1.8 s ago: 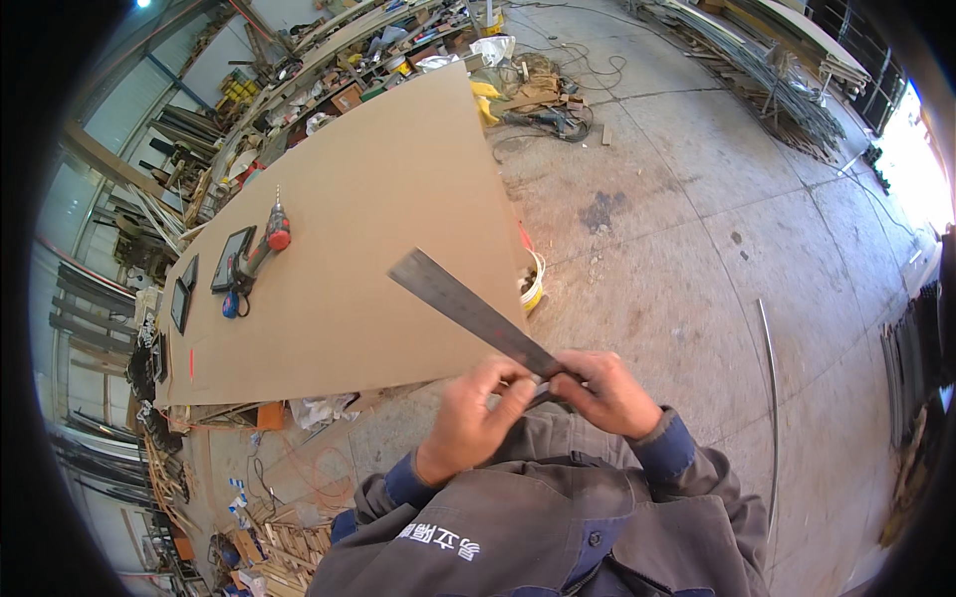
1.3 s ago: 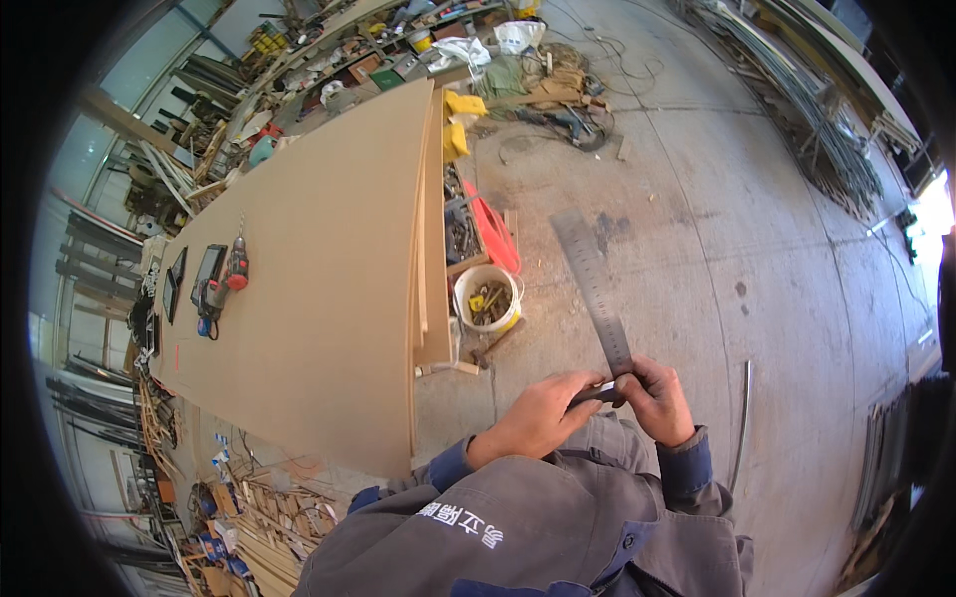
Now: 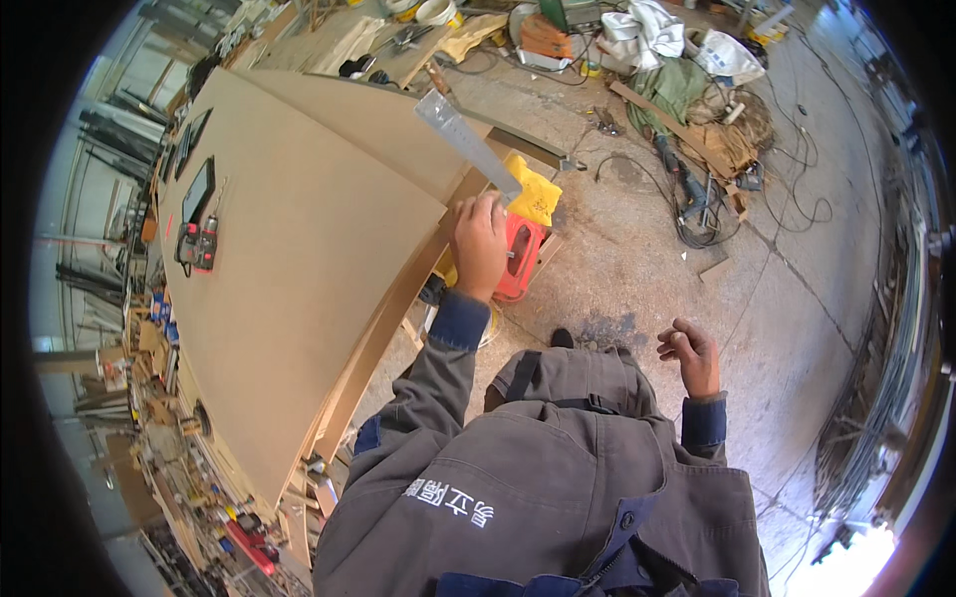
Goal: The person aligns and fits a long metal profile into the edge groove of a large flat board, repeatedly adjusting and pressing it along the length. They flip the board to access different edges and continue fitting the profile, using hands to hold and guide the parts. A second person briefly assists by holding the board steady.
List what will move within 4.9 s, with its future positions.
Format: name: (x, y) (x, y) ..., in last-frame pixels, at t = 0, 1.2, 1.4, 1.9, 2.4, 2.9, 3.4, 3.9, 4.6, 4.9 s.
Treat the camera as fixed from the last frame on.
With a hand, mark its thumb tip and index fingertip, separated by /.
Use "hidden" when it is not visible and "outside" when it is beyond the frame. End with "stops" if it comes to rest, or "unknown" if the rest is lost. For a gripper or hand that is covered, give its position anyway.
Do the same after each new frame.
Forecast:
steel try square: (481, 158) (466, 118) (465, 119) (472, 125) (468, 120) (462, 135) (461, 129) stops
long grey metal profile: (433, 106) (433, 106) (433, 106) (421, 91) stops
left hand: (501, 208)/(498, 198) (483, 171)/(482, 157) (483, 169)/(481, 159) (483, 169)/(483, 159) (483, 167)/(482, 159) (479, 176)/(477, 167) (479, 174)/(477, 167) (481, 174)/(478, 164) stops
right hand: (677, 333)/(669, 323) (615, 149)/(605, 152) (591, 140)/(581, 145) (536, 136)/(525, 141) (524, 142)/(512, 140) (520, 134)/(509, 137) (495, 127)/(484, 128) stops

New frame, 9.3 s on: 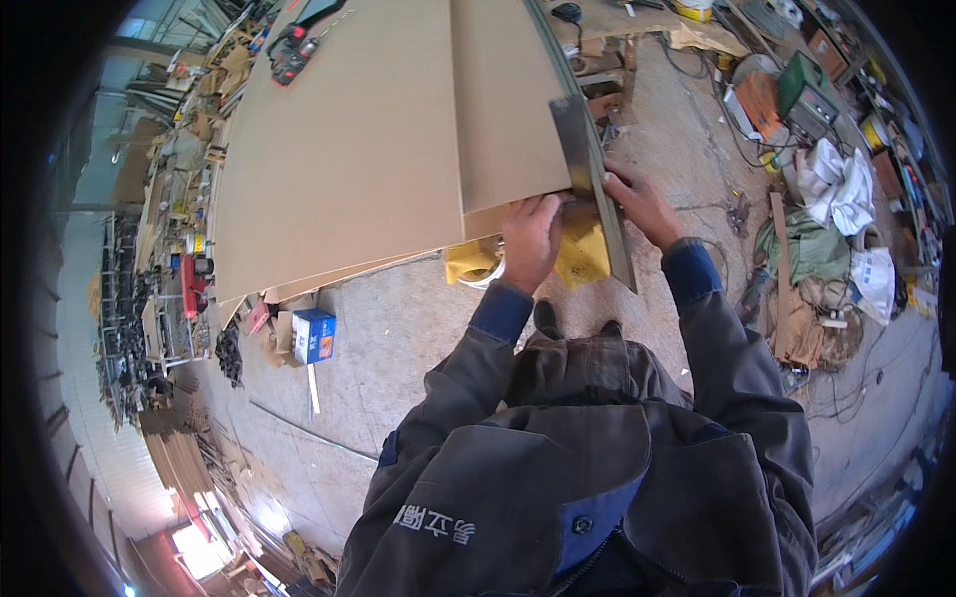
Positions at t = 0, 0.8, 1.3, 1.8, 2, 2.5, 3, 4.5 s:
steel try square: (577, 158) (379, 141) (379, 149) stops
long grey metal profile: (565, 75) (559, 56) (567, 70) (575, 88) (576, 93) (576, 95) (580, 91) (661, 277)
left hand: (561, 208)/(566, 198) (381, 182)/(380, 172) (481, 287)/(480, 272) (583, 351)/(582, 334) (588, 344)/(587, 326) (598, 346)/(597, 328) (599, 345)/(596, 328) (519, 380)/(520, 338)
right hand: (608, 178)/(605, 166) (607, 175)/(601, 162) (609, 176)/(603, 165) (610, 177)/(604, 169) (611, 183)/(604, 174) (613, 193)/(606, 189) (625, 190)/(612, 197) (681, 261)/(673, 257)

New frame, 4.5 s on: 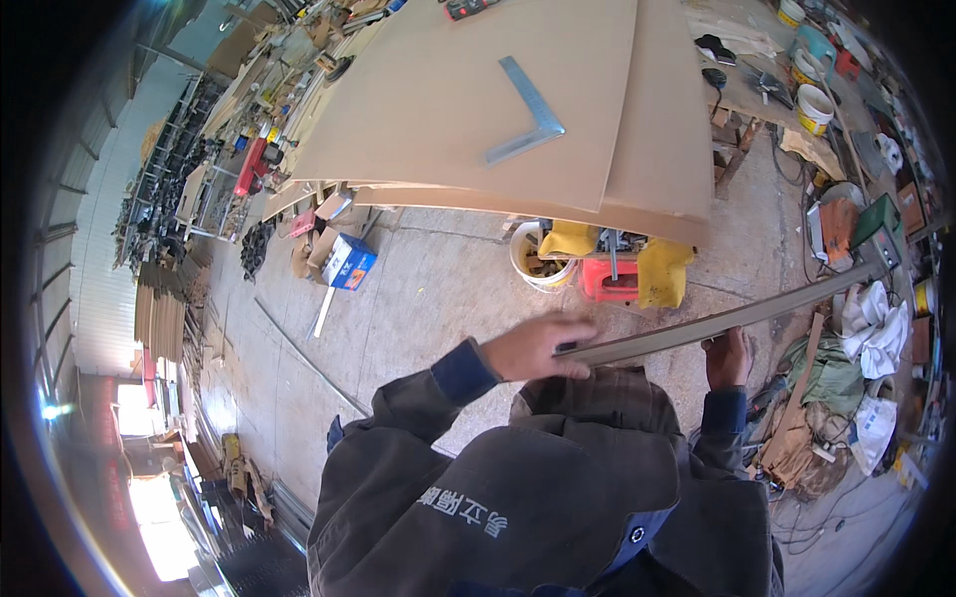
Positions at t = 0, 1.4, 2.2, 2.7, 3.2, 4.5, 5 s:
steel try square: (539, 109) (597, 83) (581, 69) stops
long grey metal profile: (724, 321) (661, 310) (557, 255) (506, 240) (477, 228) (527, 233) (511, 219)
left hand: (581, 358)/(597, 321) (576, 133)/(552, 141) (407, 248)/(441, 257) (393, 227)/(421, 229) (395, 207)/(415, 208) (385, 208)/(412, 213) (387, 202)/(411, 202)
right hand: (737, 322)/(731, 316) (677, 317)/(675, 305) (549, 265)/(551, 252) (521, 242)/(508, 236) (516, 252)/(514, 247) (548, 232)/(549, 225) (558, 231)/(555, 220)

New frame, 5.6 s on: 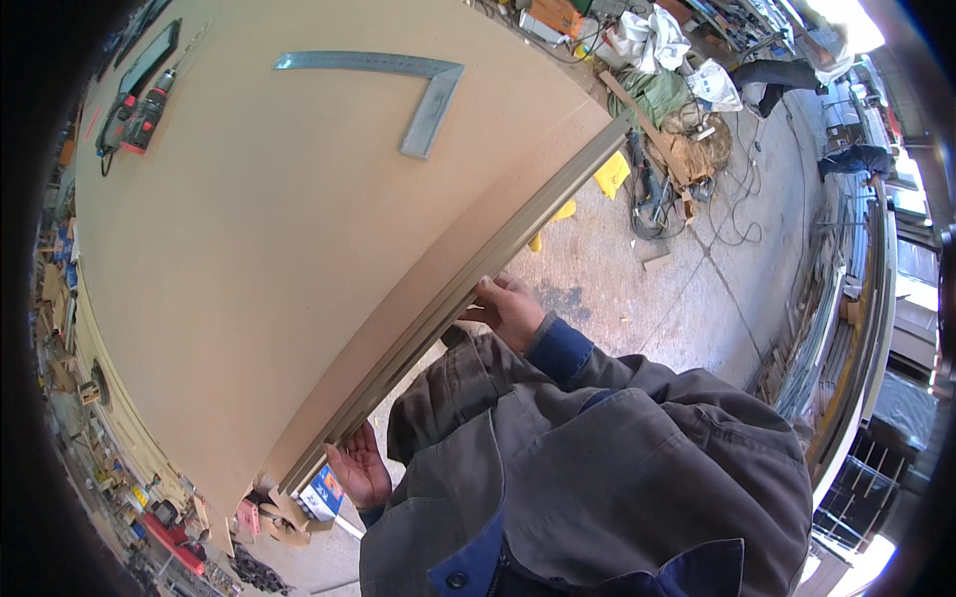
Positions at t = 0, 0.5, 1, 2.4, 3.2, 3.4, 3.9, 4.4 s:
long grey metal profile: (463, 287) (467, 301) (418, 346) (408, 362) (394, 369) (387, 380) (381, 403) (374, 410)
left hand: (324, 445)/(331, 417) (327, 455)/(332, 427) (327, 453)/(340, 428) (318, 458)/(334, 432) (322, 452)/(332, 429) (322, 457)/(340, 432) (321, 479)/(320, 461) (321, 479)/(313, 459)
right hand: (480, 272)/(463, 270) (486, 289)/(468, 282) (510, 260)/(488, 259) (528, 252)/(507, 245) (494, 272)/(472, 281) (456, 302)/(433, 313) (463, 304)/(442, 313) (459, 312)/(434, 321)

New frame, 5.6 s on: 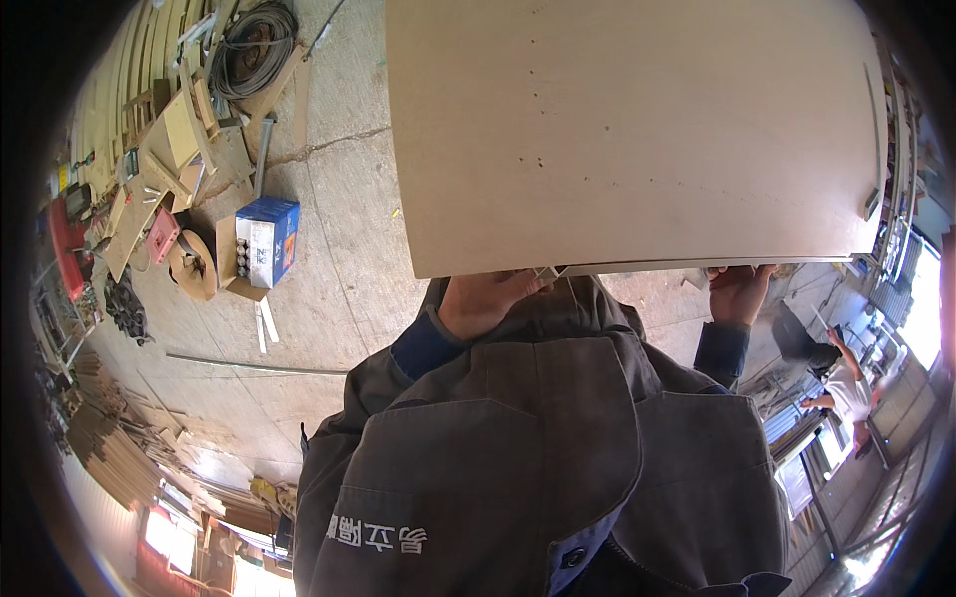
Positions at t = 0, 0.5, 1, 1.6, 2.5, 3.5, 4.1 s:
long grey metal profile: (702, 264) (690, 244) (696, 231) (692, 224) (705, 215) (721, 245) (799, 131)
left hand: (535, 275)/(543, 258) (528, 252)/(525, 241) (525, 244)/(518, 234) (514, 243)/(505, 223) (460, 247)/(439, 226) (613, 307)/(603, 267) (590, 257)/(553, 226)
right hand: (775, 261)/(740, 239) (752, 248)/(722, 229) (744, 237)/(716, 222) (735, 234)/(705, 219) (757, 244)/(744, 234) (799, 293)/(784, 266) (865, 247)/(861, 232)

